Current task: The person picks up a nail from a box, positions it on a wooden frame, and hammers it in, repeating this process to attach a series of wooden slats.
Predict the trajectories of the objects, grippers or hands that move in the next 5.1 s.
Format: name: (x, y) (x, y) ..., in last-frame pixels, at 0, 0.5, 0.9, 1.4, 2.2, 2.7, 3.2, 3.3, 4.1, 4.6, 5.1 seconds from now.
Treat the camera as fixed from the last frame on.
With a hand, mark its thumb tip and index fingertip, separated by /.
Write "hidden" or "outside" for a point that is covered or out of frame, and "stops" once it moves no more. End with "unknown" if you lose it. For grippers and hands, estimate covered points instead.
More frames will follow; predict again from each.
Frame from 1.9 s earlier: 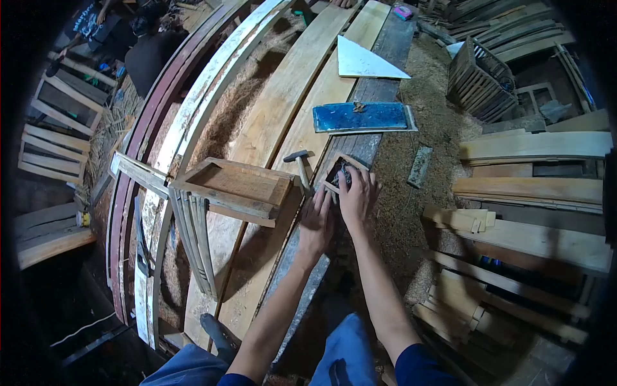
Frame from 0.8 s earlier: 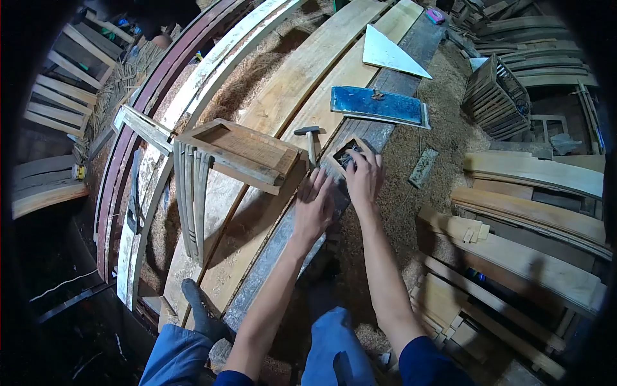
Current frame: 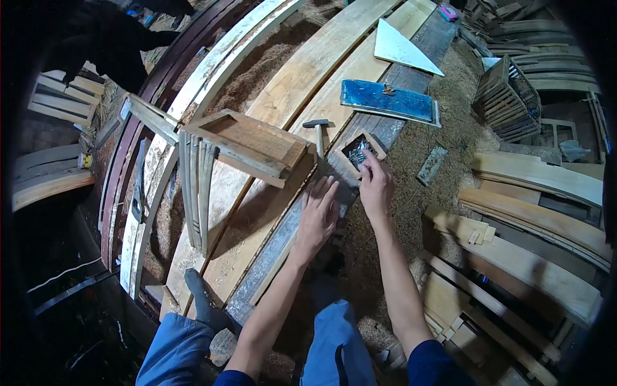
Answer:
hammer with wooden handle: (319, 145) (319, 145) (319, 145) (319, 145) (319, 145) (319, 145) (319, 145) (325, 159) (319, 244) (317, 252) (316, 254)
thin wooden slat: (283, 257) (280, 264) (275, 273) (283, 260) (295, 236) (280, 260) (266, 282) (266, 281) (302, 231) hidden hidden
small metal nail: hidden (359, 173) (334, 225) (315, 233) (306, 228) hidden hidden hidden hidden hidden hidden
left hand: (334, 205)/(336, 182) (330, 223)/(332, 201) (307, 238)/(302, 225) (293, 245)/(289, 233) (299, 233)/(297, 222) (303, 237)/(301, 228) (302, 236)/(302, 231) (301, 235)/(302, 230) (304, 236)/(303, 230) (301, 237)/(301, 231) (299, 238)/(300, 233)
right hand: (363, 166)/(364, 152) (361, 174)/(362, 162) (333, 226)/(336, 223) (313, 235)/(317, 232) (310, 231)/(312, 226) (311, 234)/(309, 227) (321, 215)/(330, 202) (317, 204)/(331, 188) (319, 275)/(324, 276) (306, 284)/(313, 280) (302, 286)/(314, 276)

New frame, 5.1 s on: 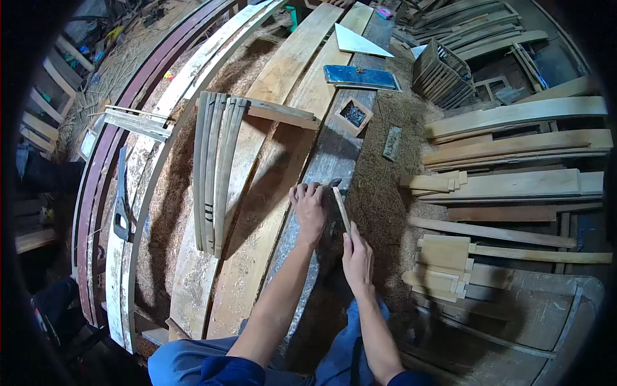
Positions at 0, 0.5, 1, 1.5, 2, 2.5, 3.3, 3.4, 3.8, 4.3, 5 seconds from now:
hammer with wooden handle: (342, 209) (345, 208) (343, 204) (341, 206) (341, 206) (340, 206) (347, 206) (341, 205) (345, 208) (350, 205) (356, 207)
left hand: (323, 196)/(324, 189) (323, 193)/(324, 185) (326, 196)/(324, 188) (326, 197)/(324, 186) (326, 202)/(325, 189) (327, 200)/(325, 187) (327, 195)/(324, 187) (328, 197)/(325, 190) (315, 221)/(309, 201) (316, 220)/(309, 200) unknown

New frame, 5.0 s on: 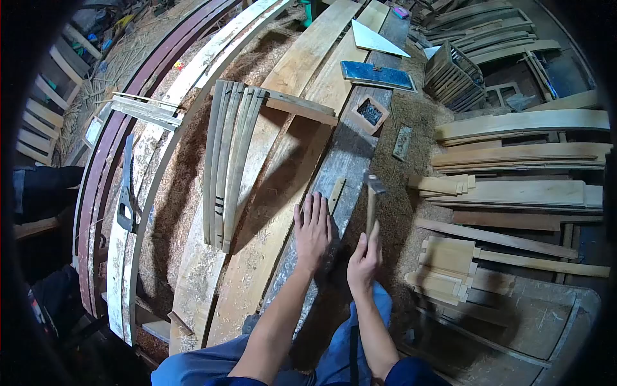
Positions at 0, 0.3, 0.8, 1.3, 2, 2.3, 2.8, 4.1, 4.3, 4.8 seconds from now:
hammer with wooden handle: (371, 207) (364, 206) (372, 210) (367, 204) (369, 236) (366, 227) (341, 204) (315, 210) (312, 194) (290, 139)
thin wooden slat: (334, 198) (334, 198) (335, 197) (335, 198) (332, 194) (309, 168) (271, 135) (257, 132) stops
right hand: (363, 235)/(376, 220) (357, 233)/(368, 217) (362, 238)/(374, 222) (361, 234)/(372, 219) (360, 262)/(372, 247) (358, 256)/(369, 241) (337, 232)/(347, 215) (315, 240)/(323, 222) (312, 226)/(321, 208) (293, 175)/(302, 155)

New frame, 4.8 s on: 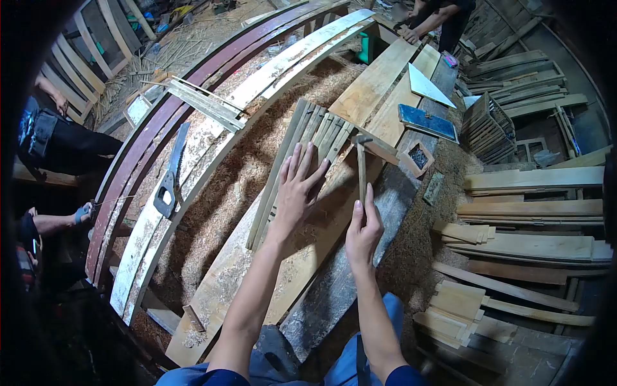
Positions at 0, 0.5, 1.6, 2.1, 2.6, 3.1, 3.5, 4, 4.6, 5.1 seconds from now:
hammer with wooden handle: (362, 170) (367, 157) stops
thin wooden slat: (330, 157) (329, 157) (320, 177) (321, 174) (323, 169) (326, 164) stops
left hand: (321, 184)/(329, 161) (319, 184)/(326, 163) (305, 205)/(314, 182) (307, 205)/(313, 180) (313, 195)/(316, 173) (316, 191)/(320, 169) (317, 195)/(322, 172) stops
right hand: (359, 202)/(368, 186) (365, 187)/(375, 169) stops

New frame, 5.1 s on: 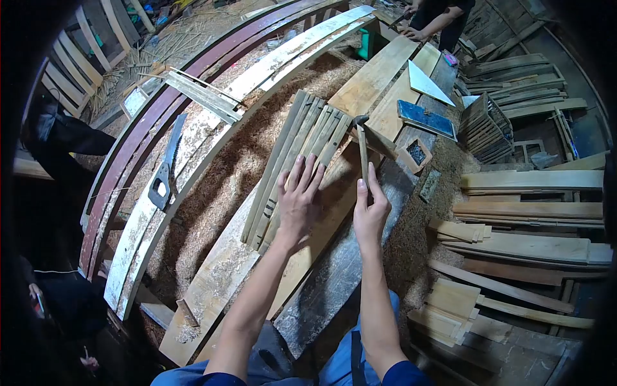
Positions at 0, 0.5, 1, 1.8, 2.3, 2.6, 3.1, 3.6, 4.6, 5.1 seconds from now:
hammer with wooden handle: (362, 151) (363, 154) (364, 160) (372, 170) (381, 171) (377, 160) (364, 155) (355, 155) (358, 156) (350, 167)
right hand: (363, 180)/(371, 163) (362, 184)/(370, 166) (363, 191)/(373, 173) (368, 197)/(380, 180) (373, 191)/(384, 174) (374, 190)/(384, 170) (362, 186)/(370, 165) (364, 185)/(368, 166) (381, 174)/(379, 157) (376, 178)/(373, 163)

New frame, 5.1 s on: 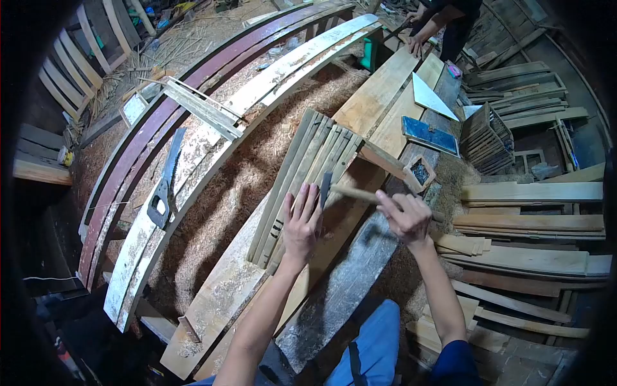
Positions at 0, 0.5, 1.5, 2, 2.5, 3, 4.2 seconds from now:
hammer with wooden handle: (355, 194) (358, 196) (384, 173) (398, 175) (381, 200) (374, 167) (383, 171)
right hand: (381, 206)/(379, 191) (384, 207)/(382, 192) (386, 205)/(391, 190) (395, 210)/(408, 188) (385, 216)/(394, 199) (392, 184)/(391, 170) (388, 203)/(391, 187)

